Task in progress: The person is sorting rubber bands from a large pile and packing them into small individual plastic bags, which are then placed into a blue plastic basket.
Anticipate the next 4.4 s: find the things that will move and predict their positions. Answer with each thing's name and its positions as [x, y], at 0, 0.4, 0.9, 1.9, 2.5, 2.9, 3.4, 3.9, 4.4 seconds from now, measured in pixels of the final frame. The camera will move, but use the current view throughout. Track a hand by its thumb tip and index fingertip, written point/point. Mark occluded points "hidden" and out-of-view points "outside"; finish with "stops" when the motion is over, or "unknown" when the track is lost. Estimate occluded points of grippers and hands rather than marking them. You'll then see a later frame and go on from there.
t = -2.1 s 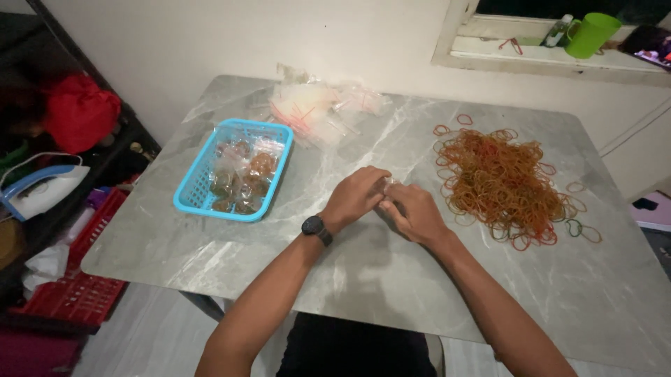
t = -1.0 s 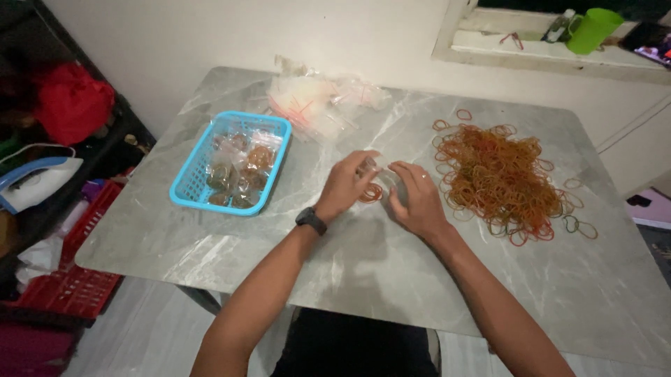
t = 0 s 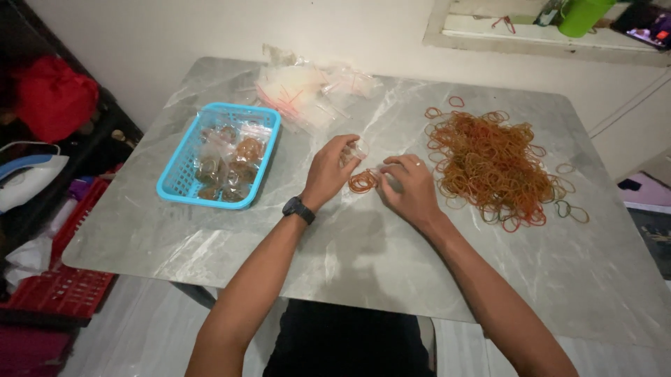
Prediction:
small clear plastic bag: [353, 154] [356, 158] [373, 167] [378, 174] [360, 157] [351, 159] [355, 162] [373, 167] [379, 170]
yellowish rubber band: [373, 174] [380, 164] [385, 161] hidden hidden hidden hidden hidden hidden
red rubber band: hidden hidden hidden hidden hidden [365, 182] [369, 177] [382, 162] [377, 169]
left hand: [361, 160]/[359, 138] [360, 166]/[362, 142] [368, 176]/[377, 153] [376, 186]/[382, 168] [362, 164]/[362, 147] [359, 165]/[359, 148] [362, 167]/[362, 149] [367, 178]/[374, 155] [370, 178]/[377, 160]
right hand: [381, 176]/[381, 173] [390, 167]/[391, 164] [395, 162]/[396, 160] [369, 187]/[375, 185] [379, 179]/[380, 162] [376, 186]/[375, 182] [378, 182]/[379, 182] [392, 165]/[393, 165] [383, 177]/[375, 173]

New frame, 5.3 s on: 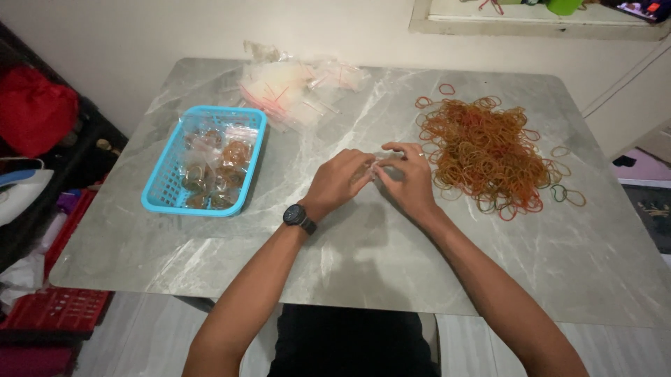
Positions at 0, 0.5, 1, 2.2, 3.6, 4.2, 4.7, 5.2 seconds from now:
small clear plastic bag: [371, 168] [376, 168] [366, 164] [344, 153] [367, 163] [373, 162] [365, 162] [361, 161]
left hand: [371, 176]/[375, 158] [373, 180]/[375, 162] [363, 174]/[368, 152] [345, 162]/[349, 143] [365, 175]/[369, 153] [366, 179]/[371, 161] [365, 174]/[365, 153] [365, 171]/[365, 150]
right hand: [375, 167]/[379, 166] [371, 177]/[373, 178] [373, 170]/[374, 158] [369, 180]/[370, 176] [367, 175]/[367, 170] [365, 176]/[370, 177] [371, 171]/[370, 164] [371, 172]/[367, 156]

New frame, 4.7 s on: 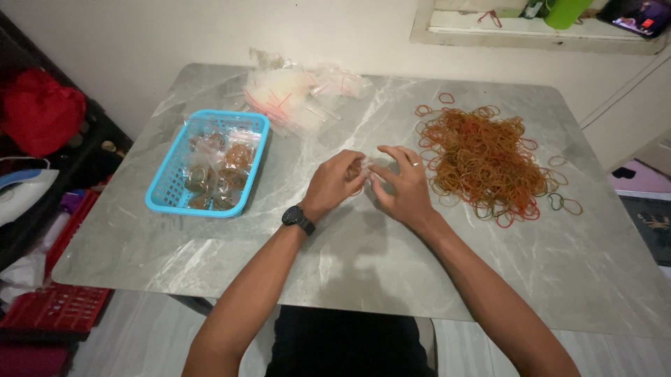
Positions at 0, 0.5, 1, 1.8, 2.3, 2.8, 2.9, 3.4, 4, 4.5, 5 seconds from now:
small clear plastic bag: [365, 167] [361, 165] [360, 163] [371, 172] [365, 169] [365, 170] [369, 171] [379, 171] [352, 156] [346, 156] [344, 154]
left hand: [365, 179]/[365, 158] [365, 175]/[365, 154] [364, 172]/[362, 153] [371, 181]/[375, 162] [366, 179]/[369, 158] [367, 179]/[369, 158] [370, 182]/[372, 160] [376, 185]/[378, 169] [353, 164]/[354, 145] [349, 163]/[346, 152] [344, 163]/[343, 147]
right hand: [371, 176]/[370, 169] [370, 177]/[367, 160] [372, 176]/[367, 157] [363, 183]/[370, 178] [367, 177]/[369, 170] [363, 182]/[365, 170] [363, 182]/[368, 174] [362, 182]/[373, 190] [375, 167]/[370, 158] [366, 189]/[363, 186] [367, 190]/[368, 191]

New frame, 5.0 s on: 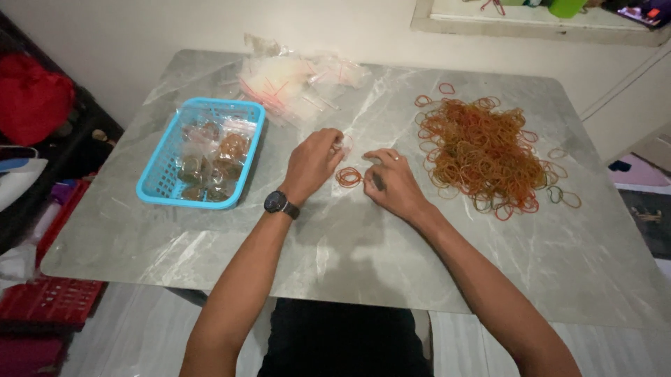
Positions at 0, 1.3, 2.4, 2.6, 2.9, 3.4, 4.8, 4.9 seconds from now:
small clear plastic bag: [342, 145] [366, 163] [365, 162] [366, 160] [362, 157] [364, 159] [360, 160] [355, 156]
orange rubber band: [354, 177] [365, 166] hidden hidden hidden hidden hidden hidden
left hand: [342, 154]/[341, 138] [362, 174]/[368, 154] [363, 175]/[368, 155] [361, 173]/[367, 153] [358, 169]/[362, 147] [360, 170]/[365, 151] [354, 166]/[360, 151] [352, 163]/[358, 150]
right hand: [365, 181]/[367, 182] [370, 173]/[368, 171] [370, 163]/[371, 161] [370, 163]/[372, 154] [374, 160]/[371, 152] [372, 163]/[370, 154] [367, 169]/[363, 159] [368, 169]/[364, 153]

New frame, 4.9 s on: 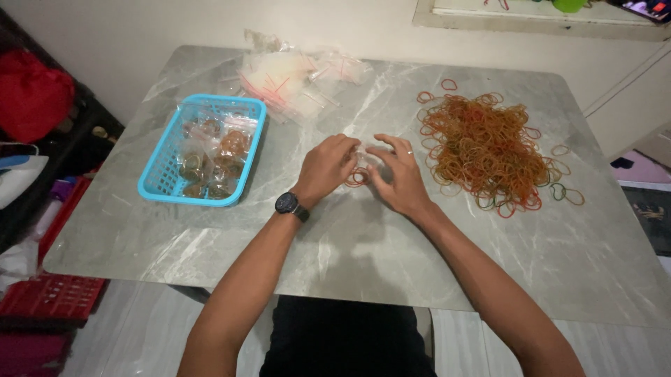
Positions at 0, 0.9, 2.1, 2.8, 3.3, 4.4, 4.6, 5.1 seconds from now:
small clear plastic bag: [356, 153] [346, 146] [372, 157] [375, 159] [370, 165] [343, 152] stops
orange rubber band: hidden [360, 176] [373, 159] hidden hidden hidden hidden hidden
left hand: [354, 161]/[360, 147] [349, 156]/[346, 134] [372, 162]/[375, 147] [367, 176]/[373, 154] [363, 177]/[369, 158] [343, 162]/[348, 141] stops
right hand: [370, 167]/[366, 150] [371, 178]/[370, 176] [379, 162]/[381, 158] [366, 172]/[368, 179] [363, 177]/[368, 179] [364, 184]/[361, 172] [364, 184]/[360, 173] [372, 170]/[369, 160]

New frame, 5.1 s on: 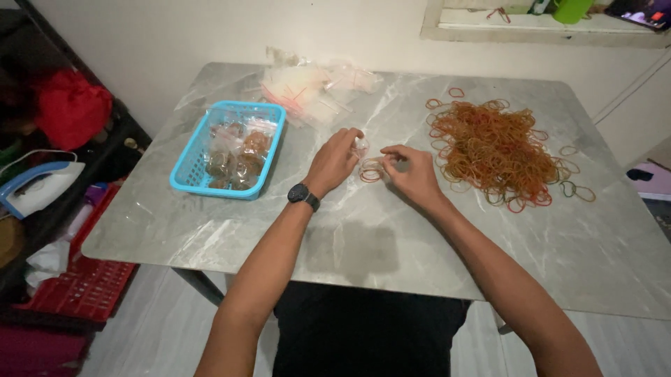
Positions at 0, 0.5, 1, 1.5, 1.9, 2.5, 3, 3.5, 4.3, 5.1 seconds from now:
small clear plastic bag: [360, 147] [360, 146] [370, 153] [376, 158] [376, 158] [368, 152] [353, 144] [359, 149] [376, 158] [382, 158]
yellowish rubber band: [372, 163] [375, 163] [381, 150] [378, 157] hidden hidden hidden hidden hidden hidden
red rubber band: hidden hidden hidden hidden hidden [370, 176] [371, 175] [372, 173] [377, 156] hidden
left hand: [354, 157]/[361, 137] [355, 158]/[361, 137] [374, 164]/[373, 141] [380, 171]/[381, 147] [377, 172]/[378, 154] [369, 160]/[371, 141] [359, 149]/[358, 134] [362, 157]/[364, 137] [373, 168]/[381, 145] [378, 171]/[385, 149]
right hand: [383, 163]/[381, 153] [383, 163]/[381, 149] [389, 149]/[395, 137] [383, 161]/[384, 139] [379, 175]/[375, 138] [383, 166]/[380, 135] [382, 176]/[382, 172] [382, 172]/[385, 170] [386, 159]/[386, 155] [380, 175]/[382, 172]

